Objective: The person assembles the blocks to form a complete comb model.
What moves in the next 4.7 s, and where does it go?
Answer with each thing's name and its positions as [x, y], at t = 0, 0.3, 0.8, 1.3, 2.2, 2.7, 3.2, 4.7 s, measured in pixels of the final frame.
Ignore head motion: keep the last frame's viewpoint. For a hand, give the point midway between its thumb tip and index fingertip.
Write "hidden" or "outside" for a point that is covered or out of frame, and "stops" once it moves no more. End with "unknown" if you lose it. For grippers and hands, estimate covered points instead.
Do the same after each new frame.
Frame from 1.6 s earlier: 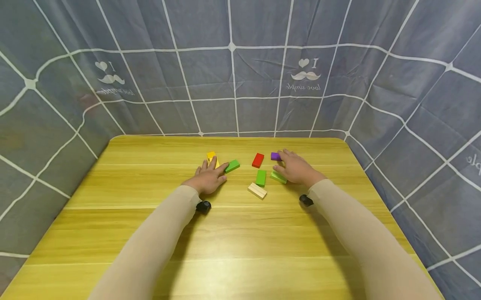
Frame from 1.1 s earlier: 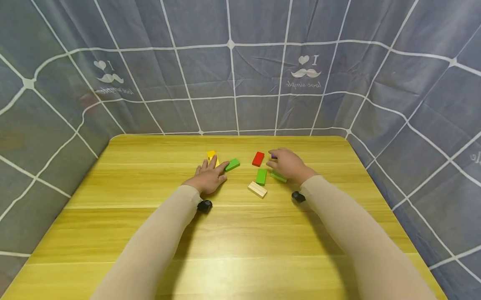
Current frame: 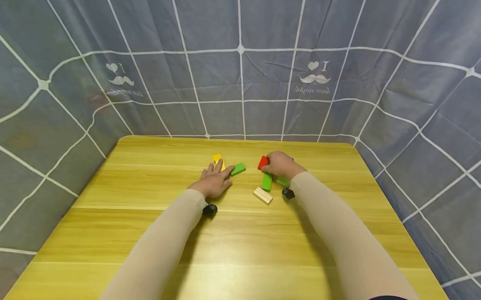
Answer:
red block: [263, 163] [261, 161] [256, 157] stops
right hand: [261, 167] [259, 162] [253, 159] [251, 155] [257, 151] [275, 154] [284, 161] [286, 161]

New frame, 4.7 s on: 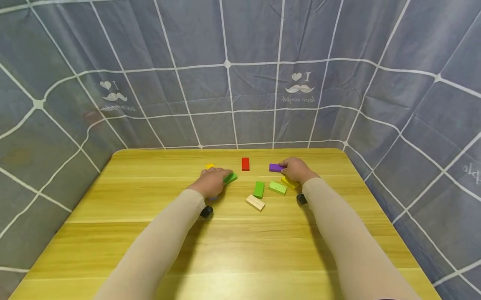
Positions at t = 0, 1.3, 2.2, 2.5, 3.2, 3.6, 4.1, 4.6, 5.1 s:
green block: [230, 178] [239, 181] [244, 177] stops
light blue block: [213, 198] [213, 198] [213, 198] [213, 198] [213, 198] [213, 198] [213, 198] [213, 198] [207, 188]
left hand: [224, 176] [235, 180] [241, 176] [241, 176] [242, 175] [242, 175] [238, 173] [214, 184] [207, 192]

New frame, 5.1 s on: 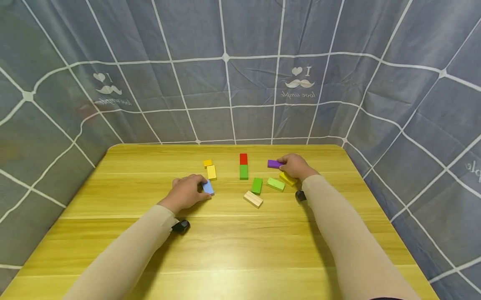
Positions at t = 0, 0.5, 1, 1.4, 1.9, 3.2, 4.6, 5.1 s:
light blue block: [208, 187] [208, 188] [208, 188] [208, 188] [209, 188] [242, 188] stops
left hand: [205, 190] [205, 190] [205, 189] [205, 189] [206, 189] [239, 189] stops

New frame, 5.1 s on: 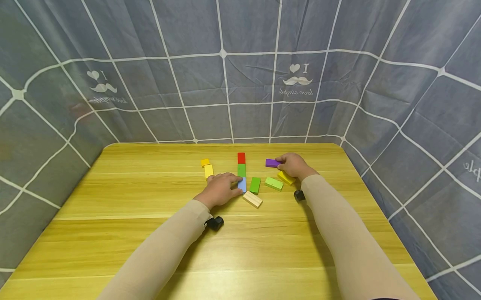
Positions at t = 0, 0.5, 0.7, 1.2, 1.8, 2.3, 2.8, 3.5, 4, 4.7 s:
orange-yellow block: [205, 162] [205, 162] [205, 162] [205, 162] [205, 162] [205, 162] [206, 163] [202, 162] [196, 165] [196, 165]

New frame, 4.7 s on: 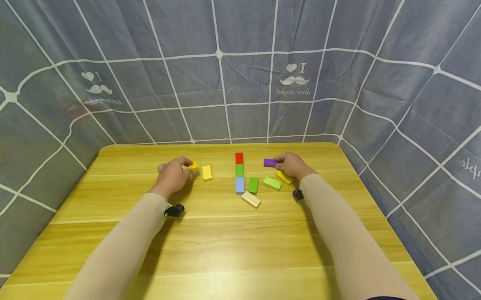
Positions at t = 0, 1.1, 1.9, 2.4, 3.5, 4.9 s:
orange-yellow block: [193, 166] [211, 184] [226, 195] [232, 199] [239, 198] [240, 196]
left hand: [188, 166] [206, 186] [222, 197] [228, 199] [235, 201] [236, 198]

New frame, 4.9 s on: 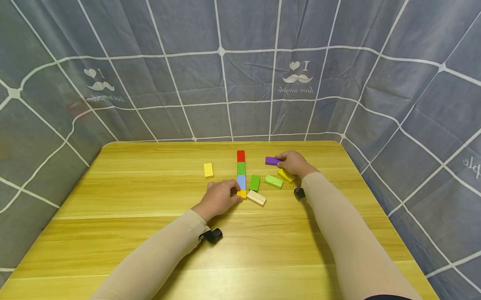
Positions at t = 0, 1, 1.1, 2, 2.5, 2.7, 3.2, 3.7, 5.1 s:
left hand: [238, 196] [238, 196] [238, 196] [238, 193] [243, 196] [245, 197] [251, 202] [255, 207] [260, 207]

